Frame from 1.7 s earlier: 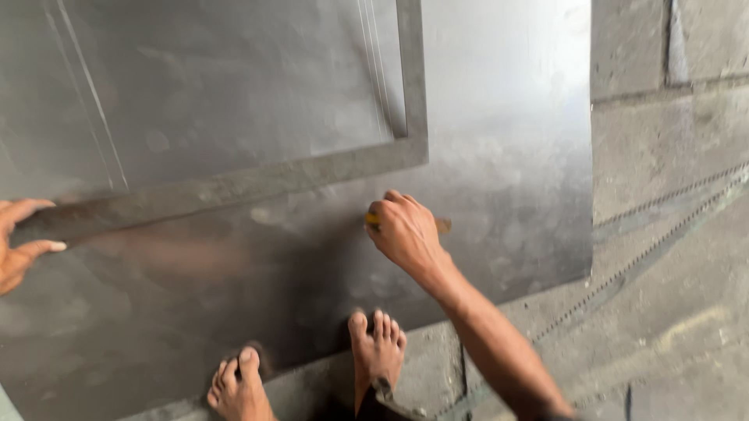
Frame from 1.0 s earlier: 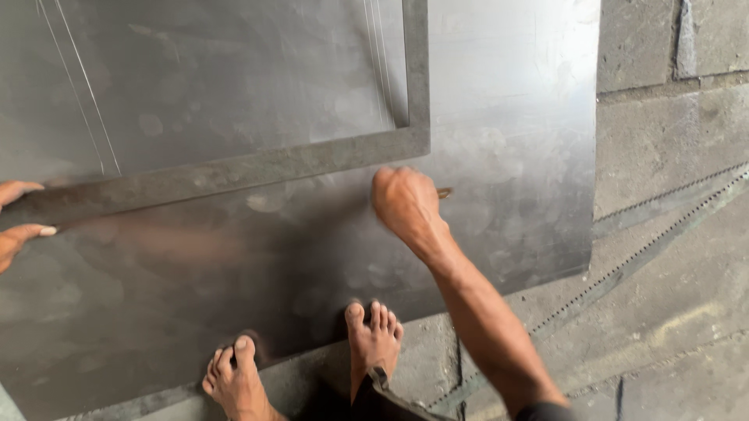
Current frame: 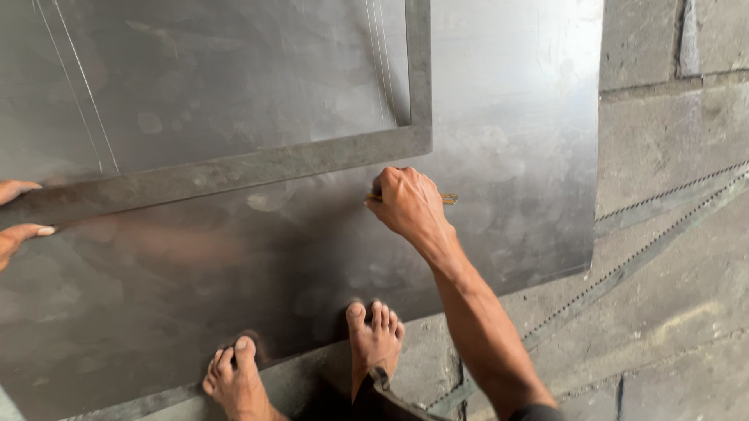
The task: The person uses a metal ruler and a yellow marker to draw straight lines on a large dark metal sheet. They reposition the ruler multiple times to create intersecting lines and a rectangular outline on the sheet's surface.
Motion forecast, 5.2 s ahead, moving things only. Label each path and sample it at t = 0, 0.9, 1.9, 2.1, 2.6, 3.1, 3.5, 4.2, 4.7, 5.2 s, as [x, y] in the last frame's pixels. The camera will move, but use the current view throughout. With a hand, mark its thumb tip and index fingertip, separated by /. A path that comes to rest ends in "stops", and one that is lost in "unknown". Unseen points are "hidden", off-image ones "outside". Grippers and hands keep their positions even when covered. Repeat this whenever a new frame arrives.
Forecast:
L-shaped metal ruler: [240, 171] [240, 164] [247, 181] [248, 174] [247, 172] [237, 174] [193, 181] [193, 192] [199, 166] [195, 158]
yellow marker tool: [419, 199] [407, 198] [384, 207] [387, 188] [404, 205] [438, 124] [372, 140] [452, 134] [367, 180] [357, 129]
left hand: [255, 341]/[239, 345] [209, 315]/[194, 320] [61, 225]/[45, 193] [57, 219]/[42, 193] [62, 225]/[44, 198] [90, 229]/[64, 206] [242, 330]/[226, 318] [265, 361]/[257, 348] [56, 215]/[10, 191] [61, 210]/[11, 186]
right hand: [370, 198]/[378, 188] [357, 208]/[368, 197] [353, 198]/[361, 186] [363, 181]/[371, 163] [353, 218]/[357, 208] [423, 140]/[431, 121] [364, 154]/[371, 141] [436, 141]/[432, 124] [362, 177]/[356, 148] [348, 140]/[348, 115]

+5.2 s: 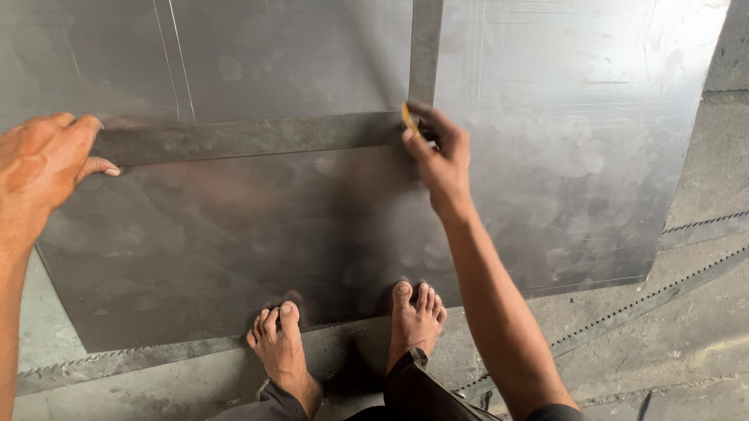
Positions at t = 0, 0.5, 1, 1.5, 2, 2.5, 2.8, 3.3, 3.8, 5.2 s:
L-shaped metal ruler: [246, 138] [242, 141] [241, 142] [239, 141] [231, 172] [221, 159] [218, 160] [222, 163] [229, 152] [181, 115]
yellow marker tool: [413, 124] [396, 173] [407, 213] [394, 182] [419, 179] [419, 134] [413, 138] [364, 170] [341, 138] [271, 120]
left hand: [117, 175]/[75, 147] [116, 174]/[75, 144] [117, 171]/[80, 145] [113, 171]/[77, 141] [121, 196]/[96, 173] [119, 185]/[94, 158] [106, 186]/[87, 158] [102, 192]/[82, 168] [88, 185]/[65, 155] [58, 142]/[45, 99]
right hand: [403, 136]/[406, 109] [376, 169]/[386, 152] [374, 197]/[376, 191] [370, 175]/[380, 157] [397, 184]/[414, 161] [408, 147]/[421, 137] [401, 148]/[413, 137] [361, 172]/[362, 135] [325, 156]/[335, 117] [259, 96]/[260, 65]

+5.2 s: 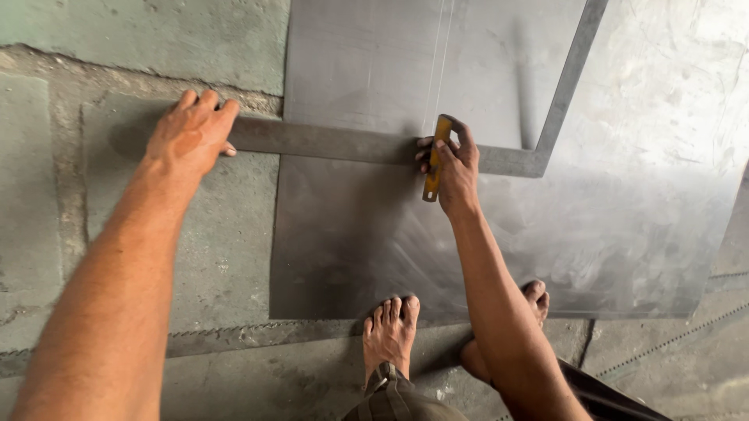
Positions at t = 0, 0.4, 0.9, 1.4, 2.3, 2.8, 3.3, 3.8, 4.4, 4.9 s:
L-shaped metal ruler: [357, 145] [366, 141] [370, 138] [368, 133] [365, 137] [365, 145] [365, 144] [387, 147] [462, 226] [515, 234]
yellow marker tool: [437, 159] [411, 180] [415, 180] [411, 173] [400, 178] [397, 201] [406, 187] [442, 281] [621, 385] [607, 371]
left hand: [232, 152]/[229, 113] [238, 149]/[231, 112] [236, 145]/[231, 109] [241, 138]/[232, 101] [239, 143]/[235, 107] [240, 147]/[232, 114] [239, 149]/[232, 115] [252, 158]/[265, 117] [345, 269]/[358, 230] [412, 242]/[431, 205]
right hand: [435, 139]/[436, 116] [395, 177]/[403, 160] [392, 174]/[400, 161] [393, 170]/[403, 154] [382, 176]/[391, 158] [377, 192]/[384, 180] [378, 175]/[386, 165] [424, 293]/[428, 289] [609, 383]/[612, 374] [594, 363]/[613, 356]

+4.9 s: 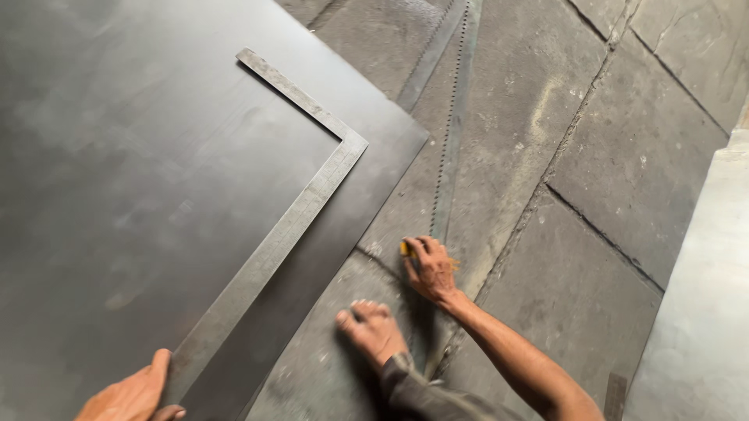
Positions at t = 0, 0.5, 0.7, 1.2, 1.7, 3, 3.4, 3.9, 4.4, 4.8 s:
L-shaped metal ruler: [273, 251] [310, 242] [313, 256] [310, 270] [308, 269] [313, 263] [341, 218] [318, 211] [316, 205] [324, 203]
yellow marker tool: [419, 254] [474, 203] [479, 203] [477, 209] [477, 212] [478, 211] [483, 188] [424, 204] [346, 223] [342, 228]
left hand: [184, 409]/[170, 358] [313, 328]/[324, 321] [331, 340]/[346, 332] [325, 334]/[341, 328] [318, 344]/[333, 338] [331, 346]/[347, 344] [290, 337]/[263, 306] [276, 312]/[257, 297] [280, 307]/[262, 294] [282, 304]/[266, 294]
right hand: [408, 260]/[409, 239] [463, 201]/[473, 188] [467, 202]/[476, 188] [464, 211]/[472, 195] [464, 212]/[472, 196] [466, 212]/[473, 195] [470, 190]/[479, 176] [384, 196]/[372, 194] [340, 227]/[324, 216] [332, 238]/[324, 224]

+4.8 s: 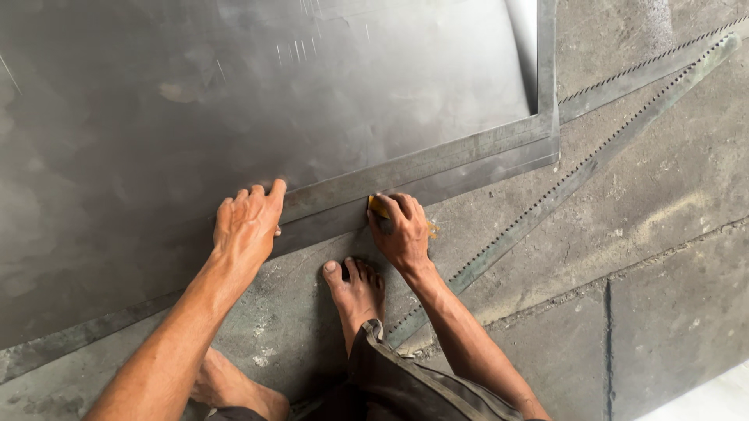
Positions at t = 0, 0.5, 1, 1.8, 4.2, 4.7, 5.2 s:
L-shaped metal ruler: [398, 173] [399, 168] [398, 169] [402, 177] hidden hidden [234, 220]
yellow marker tool: [390, 213] [393, 209] [415, 202] [424, 227] [465, 165] [421, 214] [396, 216]
right hand: [372, 211]/[380, 194] [374, 210]/[381, 193] [399, 199]/[409, 184] [405, 218]/[409, 205] [454, 167]/[449, 147] [415, 213]/[413, 189] [382, 217]/[389, 199]

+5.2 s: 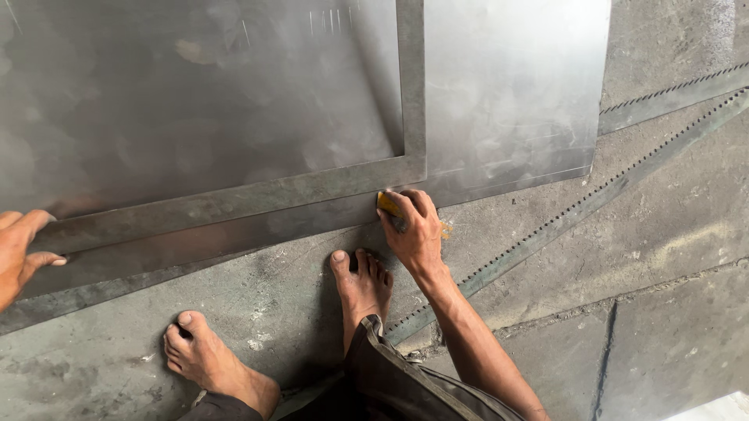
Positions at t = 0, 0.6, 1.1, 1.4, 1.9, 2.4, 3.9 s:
yellow marker tool: [397, 209] [409, 220] [389, 213] [410, 236] [389, 211] [410, 169] [393, 210]
right hand: [381, 210]/[389, 190] [375, 226]/[381, 215] [373, 211]/[380, 192] [369, 233]/[378, 234] [371, 209]/[380, 190] [399, 173]/[403, 162] [375, 210]/[383, 191]

